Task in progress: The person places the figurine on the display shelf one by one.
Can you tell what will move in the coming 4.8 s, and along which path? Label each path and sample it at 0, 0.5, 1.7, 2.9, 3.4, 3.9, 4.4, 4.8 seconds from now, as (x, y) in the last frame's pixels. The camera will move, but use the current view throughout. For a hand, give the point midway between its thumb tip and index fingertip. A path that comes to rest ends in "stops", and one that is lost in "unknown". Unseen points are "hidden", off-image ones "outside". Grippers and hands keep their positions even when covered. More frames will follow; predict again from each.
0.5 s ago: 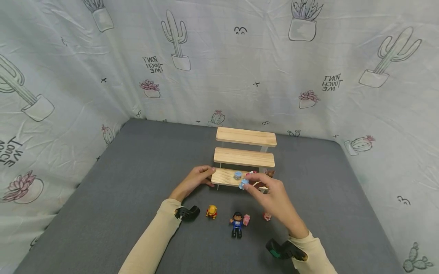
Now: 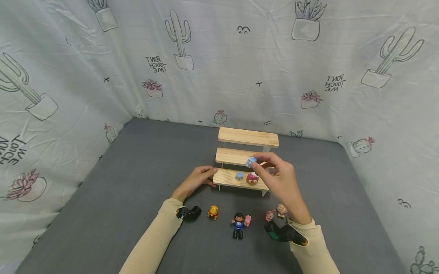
small light blue figurine: (251, 162) (250, 153) (238, 159) (229, 168) (228, 170) stops
right hand: (251, 163) (250, 155) (237, 159) (225, 171) stops

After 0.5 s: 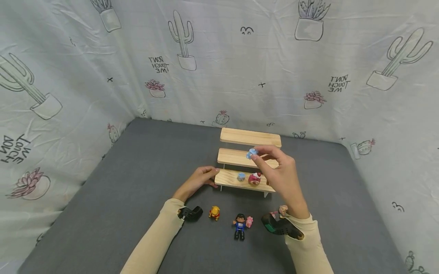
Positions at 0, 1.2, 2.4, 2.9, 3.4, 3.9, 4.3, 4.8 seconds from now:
small light blue figurine: (252, 154) (240, 159) (231, 168) (230, 171) (231, 173) stops
right hand: (252, 155) (239, 160) (227, 171) (227, 173) stops

